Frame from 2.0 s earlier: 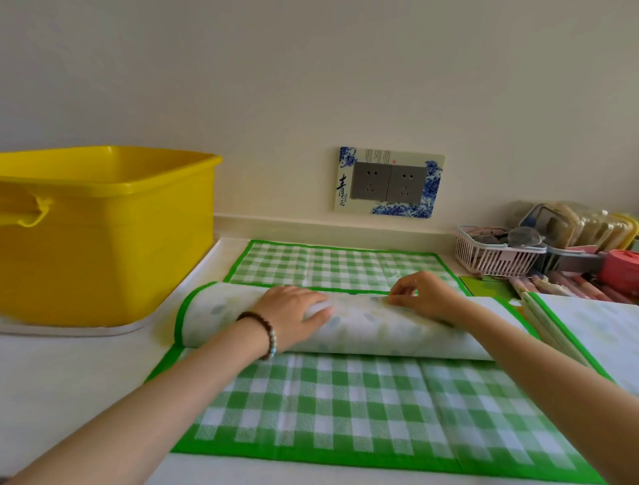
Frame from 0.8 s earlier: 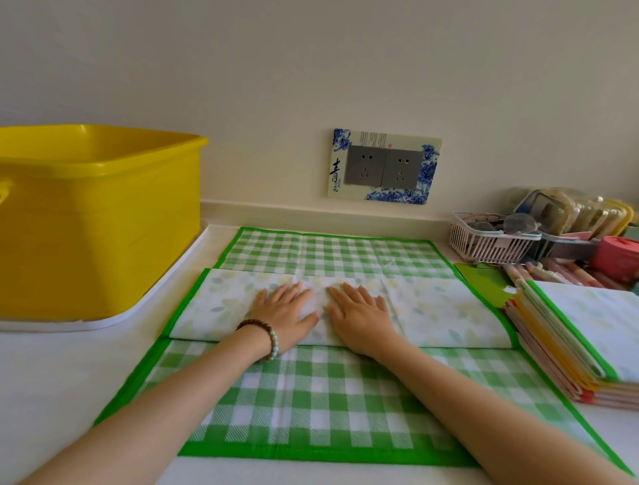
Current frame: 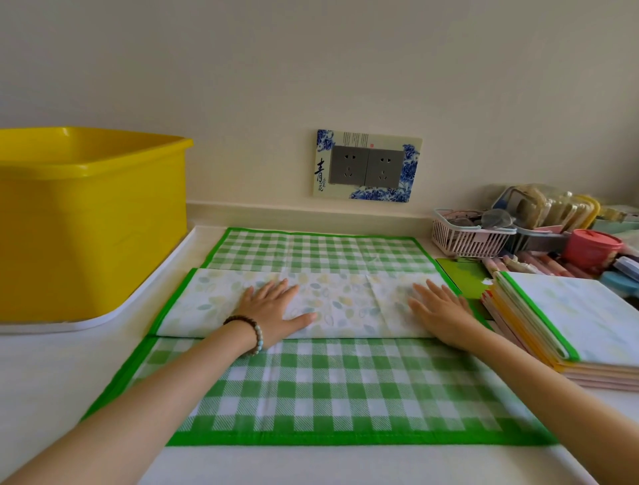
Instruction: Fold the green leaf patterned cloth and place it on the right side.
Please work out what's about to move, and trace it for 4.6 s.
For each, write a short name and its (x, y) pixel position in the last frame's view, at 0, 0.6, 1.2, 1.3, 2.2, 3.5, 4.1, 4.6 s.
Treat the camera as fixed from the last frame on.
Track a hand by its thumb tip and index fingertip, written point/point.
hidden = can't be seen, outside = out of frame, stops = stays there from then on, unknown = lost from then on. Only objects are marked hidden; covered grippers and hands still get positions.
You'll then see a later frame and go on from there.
white leaf-patterned cloth with green trim: (324, 303) (323, 303) (326, 303) (325, 303) (310, 307) (329, 310) (327, 312) (339, 277)
left hand: (315, 314)/(299, 282) (315, 322)/(303, 289) (259, 316)/(250, 287) (272, 301)/(257, 274) (313, 268)/(313, 266) (290, 375)/(298, 314) (285, 406)/(297, 319) (282, 320)/(284, 300)
right hand: (407, 299)/(412, 282) (323, 318)/(331, 291) (323, 319)/(330, 291) (323, 317)/(331, 290) (354, 297)/(363, 271) (395, 320)/(371, 306) (383, 346)/(359, 328) (372, 299)/(369, 304)

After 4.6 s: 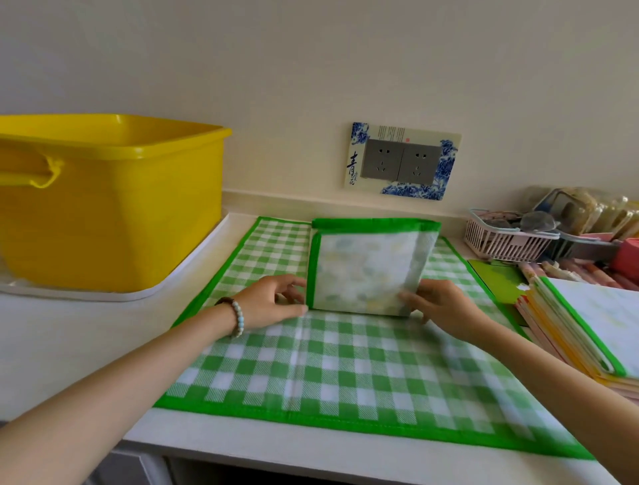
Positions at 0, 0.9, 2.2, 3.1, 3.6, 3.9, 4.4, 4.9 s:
white leaf-patterned cloth with green trim: (367, 270) (351, 272) (350, 272) (357, 309) (359, 325) (355, 291) (357, 275) (360, 283)
left hand: (309, 308)/(312, 289) (346, 320)/(356, 303) (321, 319)/(326, 292) (282, 315)/(352, 301) (285, 332)/(350, 311) (313, 319)/(320, 318) (318, 291)/(305, 295) (335, 276)/(336, 262)
right hand: (400, 295)/(397, 300) (392, 280)/(396, 275) (391, 311)/(380, 288) (419, 373)/(397, 328) (399, 376)/(376, 332) (402, 324)/(393, 322) (391, 293)/(402, 292) (386, 293)/(401, 292)

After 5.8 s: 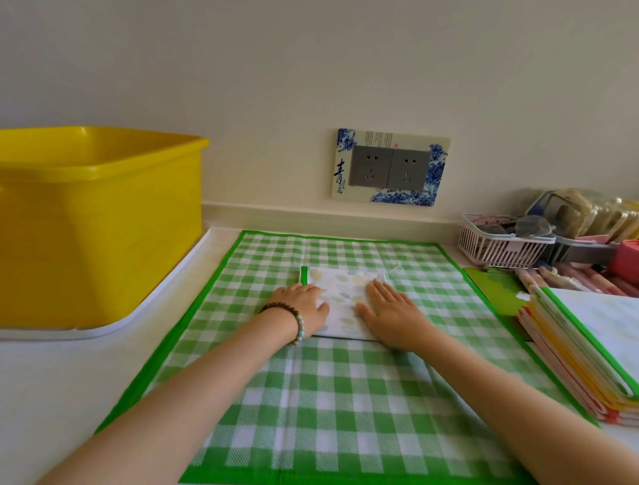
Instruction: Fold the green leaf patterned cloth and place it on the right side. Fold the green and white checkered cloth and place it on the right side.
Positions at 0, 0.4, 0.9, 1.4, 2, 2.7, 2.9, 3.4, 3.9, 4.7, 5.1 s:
white leaf-patterned cloth with green trim: (344, 300) (343, 303) (339, 306) (350, 305) (348, 300) (381, 258) (461, 247) outside outside stops
left hand: (327, 298)/(318, 287) (324, 283)/(320, 265) (324, 283)/(318, 266) (325, 280)/(318, 263) (313, 301)/(290, 279) (335, 253)/(345, 274) (401, 246)/(404, 250) (594, 283)/(594, 283) (597, 323)/(586, 323) (571, 302)/(538, 297) (424, 360)/(395, 319)
right hand: (357, 302)/(368, 280) (359, 298)/(368, 278) (333, 282)/(342, 266) (368, 283)/(382, 269) (379, 297)/(391, 301) (408, 254)/(403, 246) (492, 240)/(480, 229) outside outside outside (454, 353)/(447, 308)

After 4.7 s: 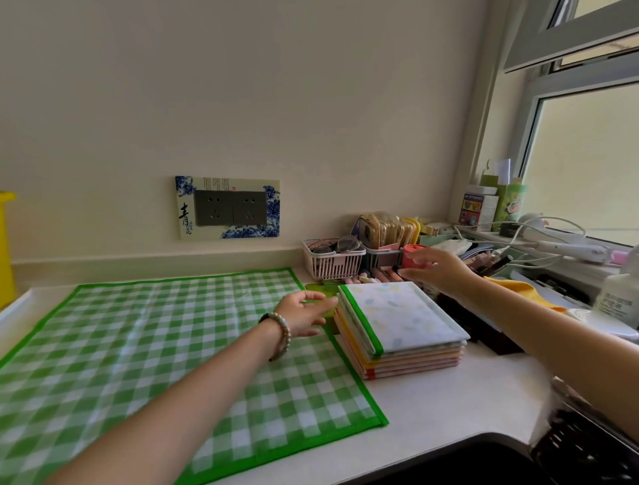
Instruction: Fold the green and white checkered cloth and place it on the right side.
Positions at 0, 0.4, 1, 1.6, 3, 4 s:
green and white checkered cloth: (185, 345) (185, 345) (185, 345) (172, 357) (196, 345) (189, 346)
left hand: (337, 296)/(326, 297) (222, 369)/(215, 341) outside/(138, 439) (85, 453)/(80, 464) (156, 380)/(157, 351) (166, 398)/(155, 351)
right hand: (400, 274)/(406, 256) (242, 357)/(247, 321) outside/(155, 458) (217, 424)/(219, 431) (219, 325)/(226, 318) (276, 346)/(284, 324)

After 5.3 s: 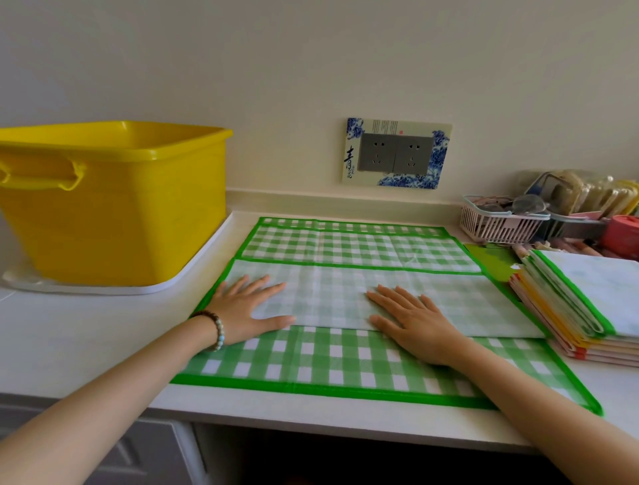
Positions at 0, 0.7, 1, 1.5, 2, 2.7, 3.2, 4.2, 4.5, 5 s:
green and white checkered cloth: (356, 280) (358, 280) (359, 280) (365, 289) (370, 274) (363, 277) (360, 273) stops
left hand: (293, 318)/(288, 281) (323, 322)/(330, 308) (314, 304)/(320, 301) (315, 284)/(313, 289) (324, 228)/(329, 214) (348, 277)/(345, 265) (350, 280)/(345, 264) (356, 289)/(342, 262) (357, 289)/(342, 263) (350, 284)/(343, 262)
right hand: (371, 317)/(366, 289) (374, 318)/(368, 291) (381, 328)/(369, 298) (429, 310)/(426, 323) (424, 253)/(428, 255) (400, 263)/(401, 259) (386, 246)/(385, 239) (441, 290)/(447, 270) (438, 281)/(445, 266) (359, 286)/(362, 267)

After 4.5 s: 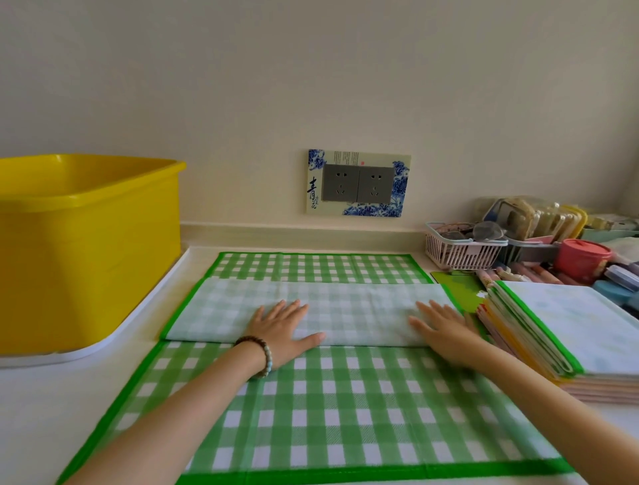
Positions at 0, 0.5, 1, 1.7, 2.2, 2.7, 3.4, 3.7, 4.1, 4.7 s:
green and white checkered cloth: (321, 312) (323, 311) (323, 313) (327, 314) (324, 317) (312, 323) (330, 335) (330, 337) (328, 339) (324, 333)
left hand: (323, 334)/(307, 302) (316, 327)/(308, 301) (244, 329)/(248, 306) (331, 289)/(312, 281) (328, 287)/(308, 289) (294, 262)/(293, 263) (294, 340)/(293, 314) (290, 390)/(296, 340) (274, 454)/(289, 344) (260, 326)/(287, 338)
right hand: (407, 318)/(413, 299) (325, 330)/(329, 306) (325, 332)/(328, 306) (326, 331)/(330, 304) (331, 325)/(333, 305) (342, 300)/(373, 284) (349, 329)/(366, 294) (381, 328)/(367, 298) (385, 365)/(358, 337) (385, 367)/(363, 349)

